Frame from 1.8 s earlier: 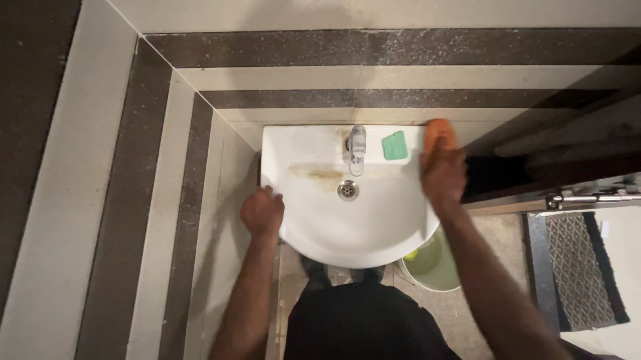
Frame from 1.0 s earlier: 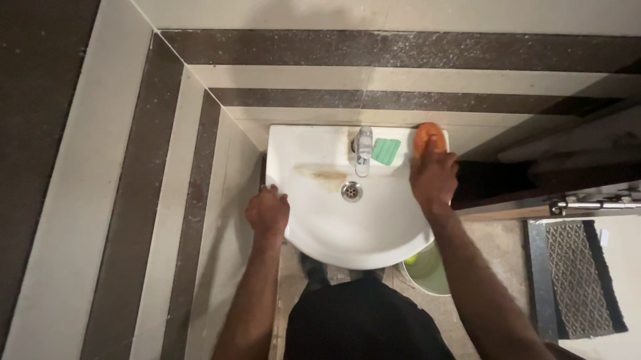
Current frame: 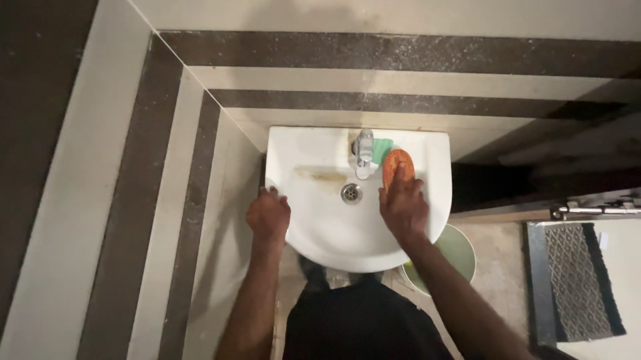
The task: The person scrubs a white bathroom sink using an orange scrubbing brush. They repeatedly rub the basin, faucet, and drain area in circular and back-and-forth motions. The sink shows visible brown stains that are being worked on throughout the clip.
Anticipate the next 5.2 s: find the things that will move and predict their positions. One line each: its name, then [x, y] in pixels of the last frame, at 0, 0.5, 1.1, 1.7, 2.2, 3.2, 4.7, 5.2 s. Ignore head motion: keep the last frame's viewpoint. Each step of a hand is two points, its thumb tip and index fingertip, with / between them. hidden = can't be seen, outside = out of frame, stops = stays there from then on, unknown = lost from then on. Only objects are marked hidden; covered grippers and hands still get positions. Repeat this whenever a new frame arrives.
orange scrubbing brush: [399, 172] [419, 150] [433, 149] [461, 153] [458, 155] [446, 178] [464, 211] [418, 222]
left hand: [285, 200]/[275, 194] [284, 199]/[274, 193] [284, 198]/[275, 196] [284, 199]/[276, 195] [282, 198]/[277, 194] [284, 193]/[275, 193] [289, 207]/[275, 176] [290, 205]/[276, 174]
right hand: [383, 191]/[408, 164] [398, 167]/[420, 144] [411, 161]/[436, 139] [441, 162]/[462, 146] [444, 167]/[460, 147] [440, 197]/[448, 176] [451, 229]/[473, 205] [412, 237]/[421, 214]

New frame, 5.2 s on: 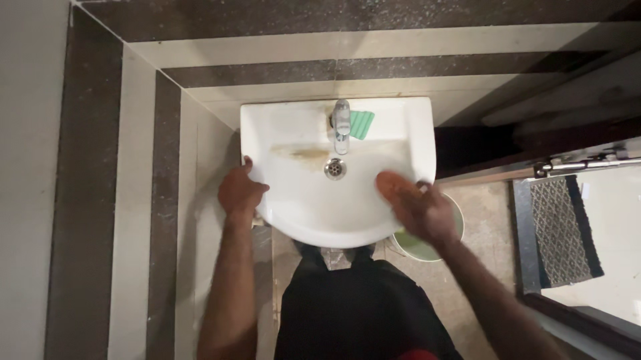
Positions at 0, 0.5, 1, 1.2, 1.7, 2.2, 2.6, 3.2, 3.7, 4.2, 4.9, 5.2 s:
orange scrubbing brush: [399, 191] [408, 166] [389, 164] [347, 175] [370, 166] [367, 168] [329, 187] [348, 176] [363, 169] [340, 195] [358, 171] [300, 202]
right hand: [394, 206]/[402, 182] [408, 182]/[409, 166] [389, 179]/[390, 164] [344, 190]/[349, 175] [359, 185]/[370, 156] [354, 185]/[359, 161] [324, 202]/[322, 176] [331, 192]/[346, 169] [342, 190]/[351, 165] [341, 209]/[333, 189] [343, 189]/[355, 163] [304, 218]/[299, 191]

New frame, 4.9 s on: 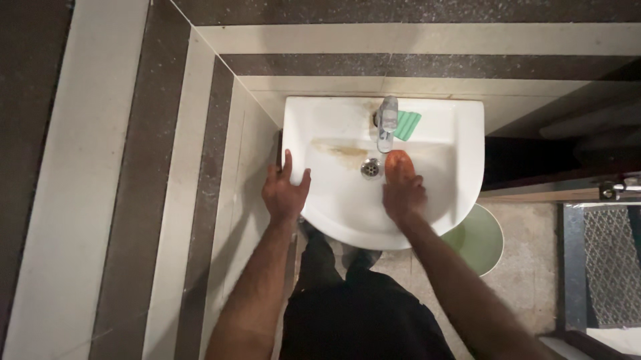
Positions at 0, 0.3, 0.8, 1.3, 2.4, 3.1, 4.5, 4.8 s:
orange scrubbing brush: [400, 171] [338, 194] [338, 212] [329, 191] [358, 175] [396, 170] [382, 169] [366, 167]
left hand: [308, 172]/[289, 151] [308, 173]/[288, 150] [307, 173]/[286, 150] [294, 167]/[289, 151] stops
right hand: [382, 187]/[398, 163] [339, 211]/[337, 183] [337, 213]/[335, 203] [324, 203]/[330, 187] [359, 194]/[363, 170] [383, 192]/[392, 168] [374, 183]/[387, 159] [349, 186]/[363, 161]

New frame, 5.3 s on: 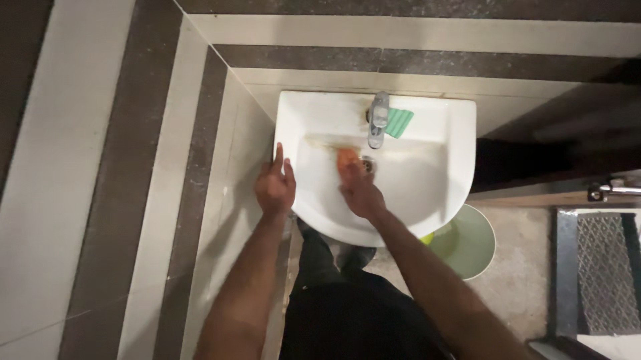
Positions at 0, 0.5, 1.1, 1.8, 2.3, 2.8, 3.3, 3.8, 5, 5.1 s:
orange scrubbing brush: [352, 168] [369, 175] [363, 189] [359, 182] [377, 169] [357, 166] [345, 166] [338, 168] [359, 168] [344, 165]
right hand: [343, 188]/[353, 165] [360, 195]/[373, 171] [360, 208]/[353, 186] [354, 202]/[361, 181] [358, 186]/[378, 163] [339, 179]/[365, 163] [329, 183]/[351, 161] [324, 187]/[341, 161] [340, 183]/[368, 164] [325, 178]/[348, 158]

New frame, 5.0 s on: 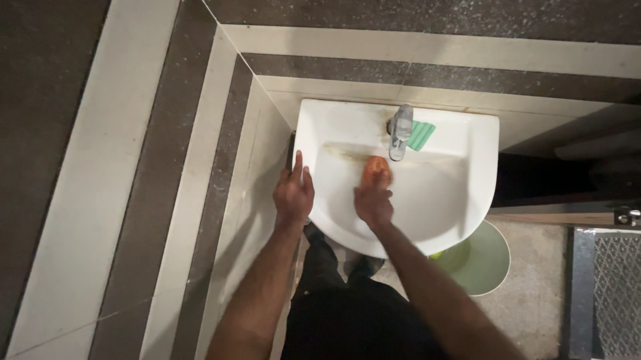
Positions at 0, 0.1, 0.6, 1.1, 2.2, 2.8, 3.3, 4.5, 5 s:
orange scrubbing brush: [376, 176] [361, 172] [343, 177] [354, 184] [367, 176] [351, 182] [365, 184] [369, 179] [358, 185]
right hand: [355, 190]/[385, 172] [341, 184]/[365, 166] [333, 200]/[351, 171] [348, 205]/[356, 179] [350, 193]/[374, 168] [344, 203]/[354, 172] [353, 199]/[370, 171] [353, 197]/[373, 167] [351, 207]/[361, 173]

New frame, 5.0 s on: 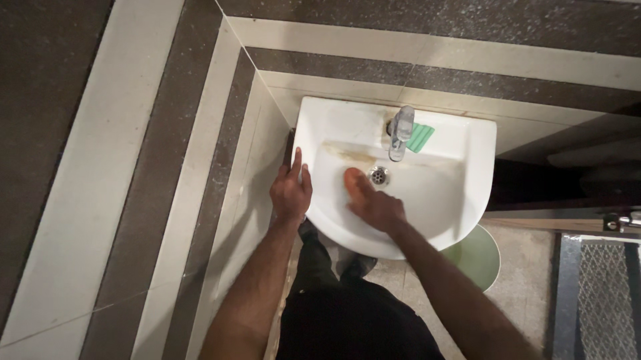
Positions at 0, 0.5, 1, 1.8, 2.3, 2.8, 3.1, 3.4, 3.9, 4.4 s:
orange scrubbing brush: [359, 187] [368, 181] [365, 183] [388, 198] [425, 204] [443, 183] [455, 177] [449, 158] [434, 163] [427, 168]
right hand: [350, 208]/[361, 174] [358, 199]/[375, 169] [353, 200]/[363, 170] [378, 217]/[385, 191] [416, 215]/[413, 203] [430, 204]/[445, 175] [436, 192]/[480, 173] [437, 175]/[467, 168] [406, 166]/[446, 163] [405, 171]/[427, 168]

